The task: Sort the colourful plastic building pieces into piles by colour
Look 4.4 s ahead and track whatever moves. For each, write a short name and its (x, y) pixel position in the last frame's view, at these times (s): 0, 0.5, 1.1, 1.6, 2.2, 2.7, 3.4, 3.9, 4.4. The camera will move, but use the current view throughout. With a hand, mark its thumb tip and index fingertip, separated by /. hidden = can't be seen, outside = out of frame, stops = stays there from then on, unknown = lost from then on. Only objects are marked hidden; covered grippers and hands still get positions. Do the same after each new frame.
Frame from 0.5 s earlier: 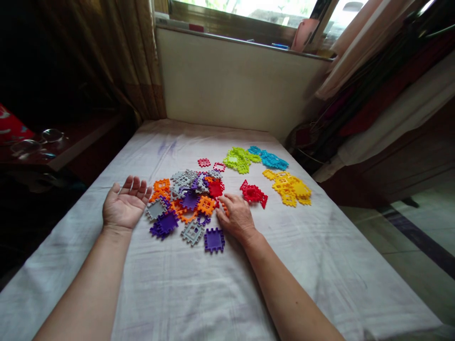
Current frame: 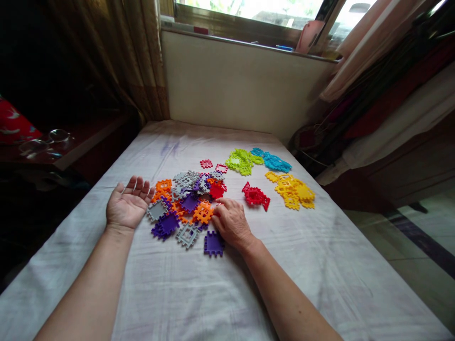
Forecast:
solid red square tile: (216, 189) (216, 189) (216, 189) (216, 189) (216, 191) (251, 184) hidden hidden hidden
small red tile: (215, 202) (219, 202) (270, 194) (262, 200) hidden hidden hidden hidden hidden
right hand: (213, 215)/(213, 214) (224, 205)/(221, 206) (277, 197)/(275, 194) (271, 199)/(269, 201) (215, 198)/(214, 186) (244, 185)/(253, 179) (211, 185)/(217, 174) (176, 197)/(177, 185) (219, 197)/(218, 188)

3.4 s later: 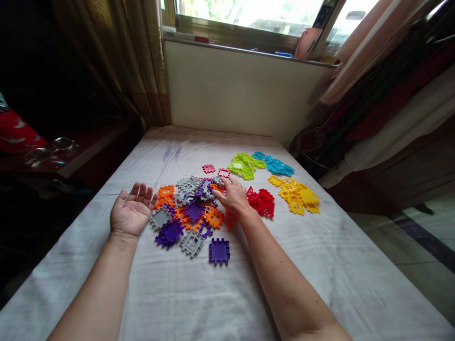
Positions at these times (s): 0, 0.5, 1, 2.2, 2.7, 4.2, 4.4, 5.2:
red open frame tile: (224, 172) (224, 172) (224, 172) (224, 172) (224, 172) (242, 175) (257, 182) hidden
red window tile: hidden (217, 196) (217, 197) hidden (250, 190) hidden hidden hidden
right hand: (214, 191)/(220, 179) (180, 204)/(181, 192) (223, 203)/(222, 194) (229, 187)/(226, 183) (208, 186)/(202, 182) (244, 180)/(243, 180) (260, 184)/(257, 186) (205, 175)/(204, 169)

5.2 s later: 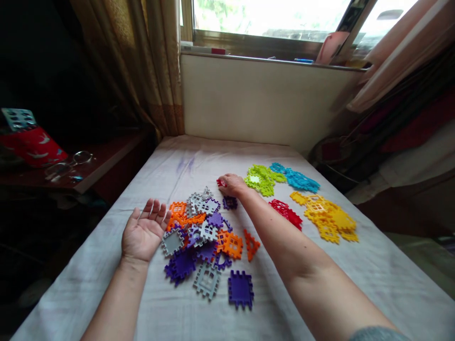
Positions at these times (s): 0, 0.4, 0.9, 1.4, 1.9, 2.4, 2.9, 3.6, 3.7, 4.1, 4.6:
red lattice square tile: (221, 182) (248, 186) (275, 209) (275, 209) (275, 209) (275, 209) hidden hidden hidden hidden hidden
pile of green tiles: (262, 179) (262, 179) (262, 179) (256, 175) (254, 172) (249, 169) stops
pile of red tiles: (287, 213) (287, 213) (287, 213) (287, 213) (287, 213) (287, 213) (274, 212) (273, 193) (276, 196) stops
solid purple square tile: (240, 289) (240, 289) (240, 289) (240, 289) (240, 289) (240, 289) (240, 289) (240, 289) (240, 289) (235, 267) (245, 246)
grey window tile: (207, 280) (207, 280) (207, 280) (207, 280) (207, 280) (207, 280) (207, 280) (207, 280) (207, 280) (213, 279) (213, 271)
left hand: (140, 210)/(150, 201) (140, 209)/(150, 201) (140, 209)/(150, 202) (141, 211)/(149, 200) (141, 210)/(150, 201) (140, 209)/(148, 201) (142, 207)/(150, 202) (142, 207)/(151, 201) (144, 205)/(153, 202) (204, 244)/(203, 224) (184, 243)/(185, 227)
right hand: (220, 188)/(218, 181) (244, 190)/(245, 179) (272, 203)/(274, 196) (254, 191)/(259, 173) (259, 188)/(271, 173) (251, 179)/(258, 166) (267, 230)/(268, 208) (259, 208)/(262, 195) (253, 227)/(255, 210) (223, 277)/(225, 242) (258, 233)/(251, 227)

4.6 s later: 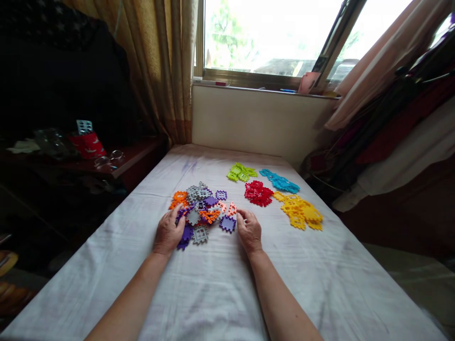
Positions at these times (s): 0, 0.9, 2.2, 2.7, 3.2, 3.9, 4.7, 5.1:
solid purple square tile: (227, 224) (249, 223) (249, 223) (249, 223) (249, 223) hidden hidden hidden
purple triangle tile: hidden (191, 213) (255, 218) (256, 220) (250, 217) hidden hidden hidden
solid purple square tile: (181, 233) (181, 233) (181, 233) (181, 233) (194, 226) (254, 211) (254, 225) (254, 225)
purple cut-out square tile: hidden hidden hidden hidden (180, 238) (179, 237) (183, 229) (189, 221)
left hand: (183, 216)/(185, 206) (187, 214)/(184, 211) (181, 212)/(182, 209) (184, 247)/(184, 228) (188, 228)/(187, 229) (179, 233)/(176, 227) (179, 230)/(182, 227) (185, 217)/(186, 222)
right hand: (238, 214)/(234, 212) (258, 212)/(256, 218) (262, 216)/(260, 224) (264, 216)/(263, 220) (257, 209)/(255, 214) (259, 212)/(254, 208) (262, 224)/(258, 219) (250, 215)/(246, 214)

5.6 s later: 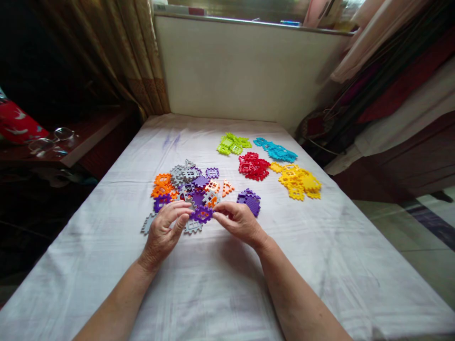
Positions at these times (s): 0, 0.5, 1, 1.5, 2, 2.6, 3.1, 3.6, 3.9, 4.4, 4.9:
purple cut-out square tile: (202, 214) (255, 195) (249, 198) hidden hidden hidden hidden hidden hidden hidden hidden
purple window tile: (161, 203) (163, 203) (160, 197) (201, 210) (248, 192) (250, 199) hidden hidden hidden hidden hidden
solid purple square tile: (198, 199) (198, 199) (198, 199) (198, 199) (198, 199) (198, 199) (198, 199) (197, 190) (204, 200) (226, 205) (260, 197)
left hand: (187, 214)/(191, 214) (167, 209)/(159, 197) (162, 206)/(153, 192) (199, 221)/(196, 201) (195, 217)/(192, 195) (188, 214)/(187, 209) (196, 206)/(197, 189) (193, 198)/(194, 195) (197, 202)/(197, 199) (211, 210)/(213, 197) (216, 220)/(216, 203)
right hand: (212, 213)/(212, 217) (263, 193)/(265, 199) (258, 193)/(259, 196) (216, 213)/(213, 208) (254, 191)/(250, 188) (263, 198)/(260, 195) (269, 189)/(265, 189) (269, 185)/(263, 186) (248, 191)/(242, 190) (237, 201)/(232, 202) (269, 193)/(264, 197)

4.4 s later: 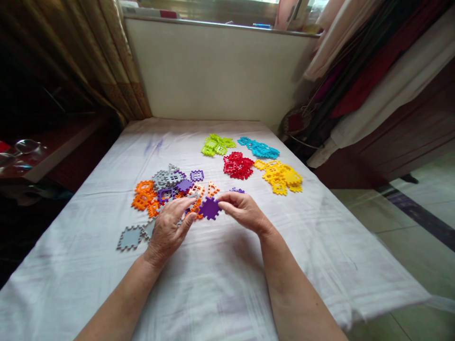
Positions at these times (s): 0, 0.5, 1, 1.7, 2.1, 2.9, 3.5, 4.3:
solid purple square tile: (209, 208) (245, 197) (243, 197) hidden hidden hidden hidden hidden
purple triangle tile: hidden hidden (189, 202) (190, 204) (217, 190) (245, 190) (244, 189) hidden
purple open frame tile: hidden hidden hidden (165, 195) (165, 195) (165, 195) (164, 193) (237, 184)
left hand: (194, 215)/(197, 201) (201, 224)/(201, 207) (192, 217)/(192, 207) (181, 208)/(182, 208) (201, 221)/(199, 201) (187, 216)/(189, 208) (163, 198)/(160, 195) (196, 193)/(196, 184)
right hand: (219, 203)/(216, 205) (253, 192)/(250, 196) (252, 192)/(249, 195) (225, 195)/(221, 195) (228, 194)/(225, 197) (251, 190)/(249, 193) (252, 187)/(250, 190) (244, 184)/(241, 184)

